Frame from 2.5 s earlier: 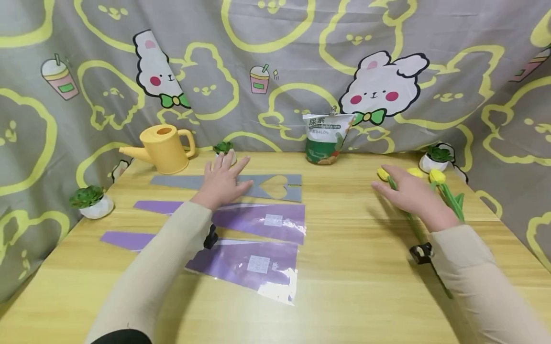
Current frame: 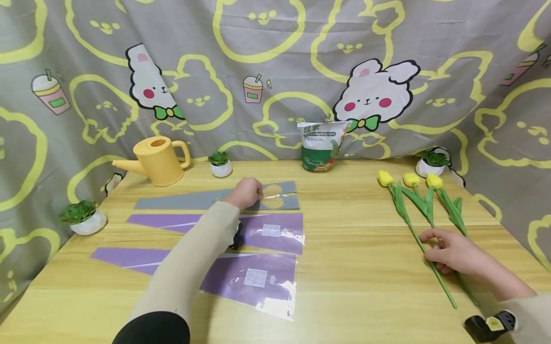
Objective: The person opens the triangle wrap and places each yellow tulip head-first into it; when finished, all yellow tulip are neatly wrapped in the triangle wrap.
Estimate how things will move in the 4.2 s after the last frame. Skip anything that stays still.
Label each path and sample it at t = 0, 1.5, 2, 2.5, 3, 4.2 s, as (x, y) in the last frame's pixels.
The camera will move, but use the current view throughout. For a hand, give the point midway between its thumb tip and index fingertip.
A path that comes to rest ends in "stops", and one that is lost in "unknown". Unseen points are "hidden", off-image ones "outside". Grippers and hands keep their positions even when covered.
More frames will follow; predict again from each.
yellow tulip: (410, 226) (410, 226) (410, 226) (410, 226) hidden (394, 162)

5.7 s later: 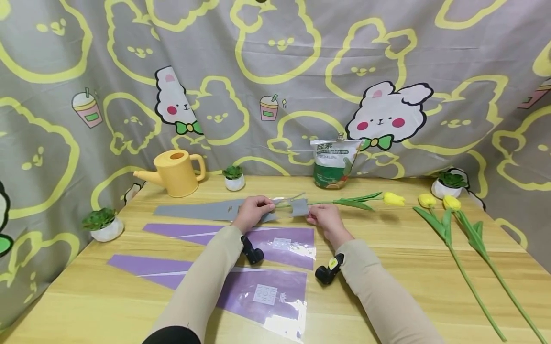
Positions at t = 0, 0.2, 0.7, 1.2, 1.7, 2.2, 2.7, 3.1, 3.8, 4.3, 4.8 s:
yellow tulip: (332, 203) (327, 208) (326, 208) (326, 208) (327, 208) (324, 206) (313, 206) (300, 207) (292, 210) stops
right hand: (310, 210) (309, 211) (327, 193) (343, 195) (344, 207) (342, 206) (330, 205) (318, 208) (321, 203) (342, 201) (347, 206)

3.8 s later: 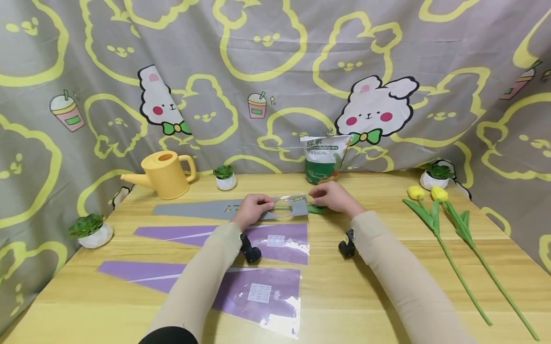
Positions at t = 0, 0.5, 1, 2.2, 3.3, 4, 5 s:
yellow tulip: (284, 207) (284, 208) (284, 207) (266, 209) (238, 209) stops
left hand: (274, 205) (274, 206) (274, 206) (276, 204) (276, 202) (276, 205) (285, 223)
right hand: (313, 199) (333, 197) (338, 202) (312, 202) (304, 206) (356, 205) (449, 249)

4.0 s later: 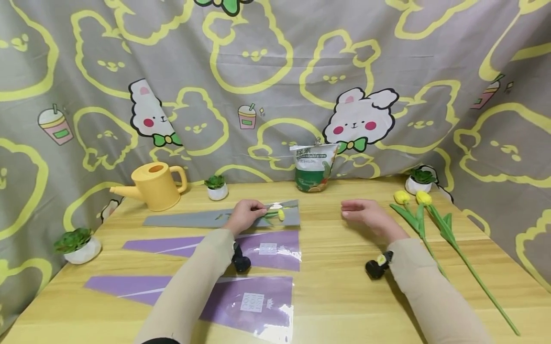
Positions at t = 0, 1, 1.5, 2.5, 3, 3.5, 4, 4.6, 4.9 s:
yellow tulip: (423, 239) (423, 239) (423, 239) (421, 238) (425, 236) (420, 227) (410, 215) (393, 215) (379, 215)
left hand: (268, 212) (277, 230) (281, 245) (280, 243) (278, 242) (277, 242) stops
right hand: (345, 210) (433, 250) (435, 257) (431, 255) (436, 255) (425, 249) (405, 238) (370, 227) (355, 225)

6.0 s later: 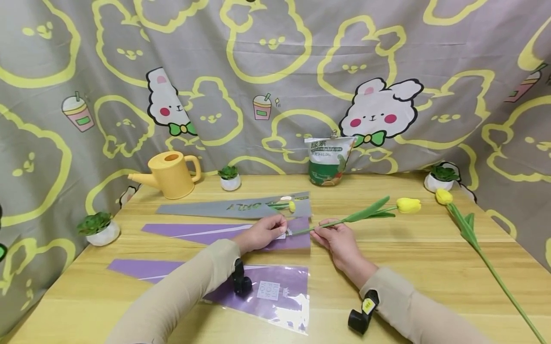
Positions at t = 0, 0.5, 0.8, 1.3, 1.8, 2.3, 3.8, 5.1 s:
yellow tulip: (343, 221) (335, 223) (333, 230) (334, 235) (334, 235) (336, 234) (318, 233) (291, 237)
right hand: (317, 229) (309, 234) (315, 236) (336, 221) (354, 218) (354, 231) (341, 232) (309, 230)

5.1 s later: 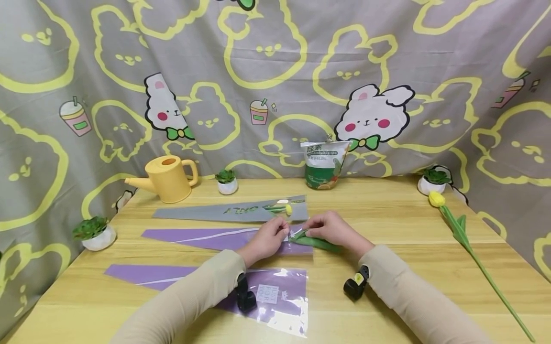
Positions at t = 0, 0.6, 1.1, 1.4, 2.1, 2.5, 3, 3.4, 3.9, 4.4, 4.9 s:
yellow tulip: (288, 239) (288, 241) (288, 241) (288, 241) (287, 241) (283, 241) (269, 240) (265, 241) (262, 240) (253, 241) (252, 240)
right hand: (306, 233) (323, 225) (345, 229) (346, 233) (342, 237) (337, 236) (322, 234) (318, 234) (314, 233) (304, 235) (312, 237)

